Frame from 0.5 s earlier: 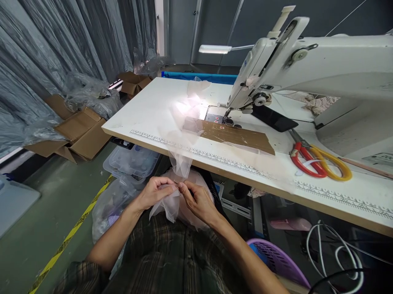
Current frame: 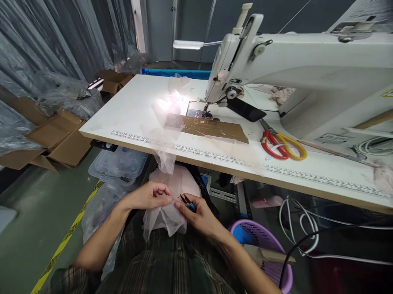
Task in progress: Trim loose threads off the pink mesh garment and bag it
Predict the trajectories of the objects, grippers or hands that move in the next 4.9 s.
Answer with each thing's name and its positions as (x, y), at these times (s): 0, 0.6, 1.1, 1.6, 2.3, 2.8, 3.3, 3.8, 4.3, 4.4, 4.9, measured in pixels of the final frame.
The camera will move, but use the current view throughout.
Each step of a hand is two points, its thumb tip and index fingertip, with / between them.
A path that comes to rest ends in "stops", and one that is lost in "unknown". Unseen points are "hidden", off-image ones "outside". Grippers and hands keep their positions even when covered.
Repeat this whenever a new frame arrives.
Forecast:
blue-handled thread snips: (189, 204) (212, 187) (184, 172) (179, 233) (168, 187) (167, 189) (197, 194) (210, 185) (188, 176) (191, 189) (190, 244)
sheer pink mesh fabric: (168, 207) (179, 192) (173, 185) (164, 204) (162, 205) (161, 208) (175, 196) (171, 188) (173, 183) (168, 184) (168, 201)
left hand: (173, 198)/(173, 199) (194, 212)/(195, 187) (160, 187)/(165, 182) (162, 196)/(171, 187) (165, 191)/(168, 194) (165, 191)/(165, 196) (175, 182)/(176, 175) (195, 213)/(198, 193) (162, 189)/(169, 183) (149, 184)/(155, 178) (173, 193)/(186, 187)
right hand: (174, 200)/(179, 210) (202, 182)/(200, 181) (170, 169)/(170, 173) (167, 237)/(168, 240) (168, 184)/(170, 196) (167, 187)/(173, 199) (185, 191)/(186, 198) (200, 179)/(196, 178) (174, 175)/(179, 182) (175, 187)/(183, 194) (181, 248)/(182, 254)

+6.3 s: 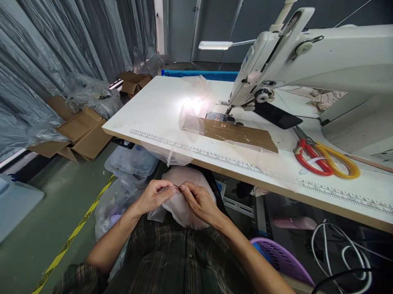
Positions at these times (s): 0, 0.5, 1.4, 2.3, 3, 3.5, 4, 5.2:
blue-handled thread snips: (179, 188) (195, 218) (218, 182) (194, 234) (233, 204) (200, 183) (183, 177) (216, 203)
sheer pink mesh fabric: (179, 201) (183, 207) (185, 190) (180, 202) (184, 198) (180, 198) (180, 197) (183, 194)
left hand: (177, 189)/(177, 197) (183, 208)/(182, 212) (211, 226)/(217, 195) (182, 188)/(187, 185) (177, 178)/(174, 176) (180, 181)/(181, 181) (179, 183)/(180, 186) (197, 146)/(195, 137)
right hand: (180, 186)/(185, 200) (181, 215)/(185, 216) (208, 175)/(203, 173) (178, 232)/(173, 237) (222, 196)/(219, 203) (205, 179)/(196, 191) (184, 174)/(183, 187) (202, 196)/(203, 204)

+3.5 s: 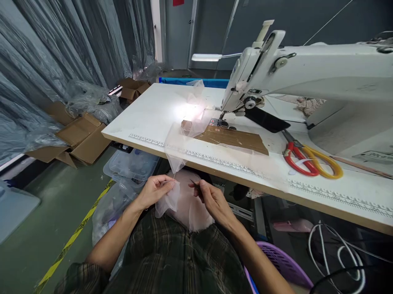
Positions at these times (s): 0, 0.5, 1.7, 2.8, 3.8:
blue-handled thread snips: (196, 185) (180, 179) (212, 205) (181, 196) (178, 192)
left hand: (176, 183)/(178, 184) (176, 185)/(177, 189) (192, 149)/(190, 141) (163, 224)/(171, 219) (167, 194)/(169, 195)
right hand: (200, 181)/(193, 194) (180, 176)/(180, 189) (199, 198)/(200, 206) (167, 195)/(174, 207) (179, 191)/(175, 197)

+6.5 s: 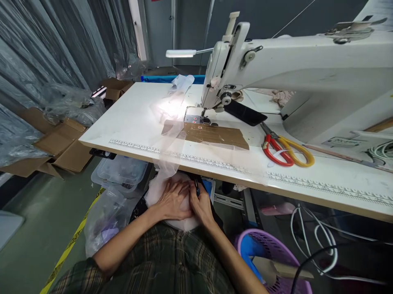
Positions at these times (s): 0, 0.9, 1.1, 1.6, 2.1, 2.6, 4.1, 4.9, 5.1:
blue-handled thread snips: (198, 189) (205, 192) (195, 193) (173, 203) (178, 205) (160, 189) (206, 202) (168, 184) (169, 175)
sheer pink mesh fabric: (172, 194) (169, 187) (171, 189) (155, 196) (161, 208) (160, 206) (178, 204) (160, 184) (157, 183)
left hand: (191, 213)/(193, 185) (153, 172)/(151, 171) (167, 180)/(163, 178) (166, 230)/(170, 226) (161, 197)/(164, 196) (155, 195)/(159, 194) (179, 199)/(181, 189) (155, 178)/(151, 169) (151, 174)/(155, 171)
right hand: (192, 183)/(188, 181) (195, 185)/(190, 184) (185, 187)/(179, 186) (156, 203)/(161, 206) (163, 204)/(165, 212) (161, 185)/(160, 198) (196, 196)/(197, 201) (162, 181)/(158, 176) (158, 174)/(160, 171)

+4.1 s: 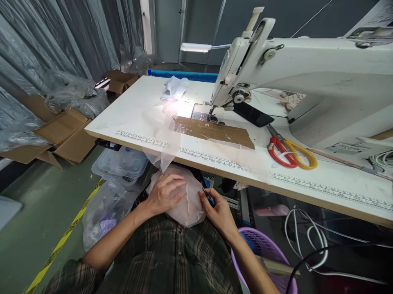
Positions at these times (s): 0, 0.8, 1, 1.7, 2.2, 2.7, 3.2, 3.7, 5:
blue-handled thread snips: (209, 198) (175, 178) (175, 168) (181, 205) (180, 192) (161, 180) (160, 180) (158, 182) (202, 185)
sheer pink mesh fabric: (182, 198) (165, 177) (163, 176) (161, 195) (162, 197) (160, 192) (158, 194) (161, 197) (172, 191)
left hand: (183, 193)/(185, 183) (161, 171)/(157, 162) (158, 166)/(162, 164) (153, 176)/(162, 174) (161, 181)/(162, 184) (156, 182)/(162, 183) (155, 182)/(162, 184) (155, 184)/(158, 190) (193, 214)/(194, 186)
right hand: (200, 191)/(199, 196) (168, 174)/(165, 169) (165, 167)/(166, 165) (167, 204)/(164, 210) (169, 190)/(169, 196) (161, 175)/(169, 189) (160, 176)/(165, 189) (159, 180)/(166, 192) (196, 180)/(192, 181)

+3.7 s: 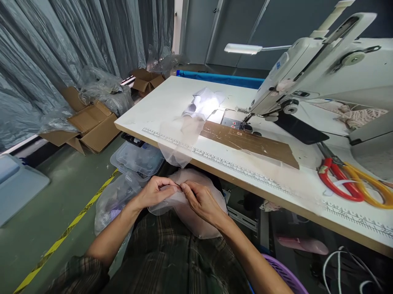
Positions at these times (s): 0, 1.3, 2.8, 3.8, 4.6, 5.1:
blue-handled thread snips: (180, 186) (226, 198) (227, 200) (226, 194) (208, 183) (220, 198)
sheer pink mesh fabric: (182, 203) (190, 198) (204, 208) (204, 199) (201, 200) (200, 198)
left hand: (177, 188)/(179, 195) (213, 228)/(217, 198) (214, 198)/(222, 188) (208, 182)/(204, 184) (207, 183)/(204, 185) (197, 183)/(201, 180)
right hand: (182, 184)/(187, 198) (219, 191)/(212, 191) (217, 193)/(210, 198) (217, 185)/(210, 192) (214, 186)/(210, 195) (203, 196)/(206, 197)

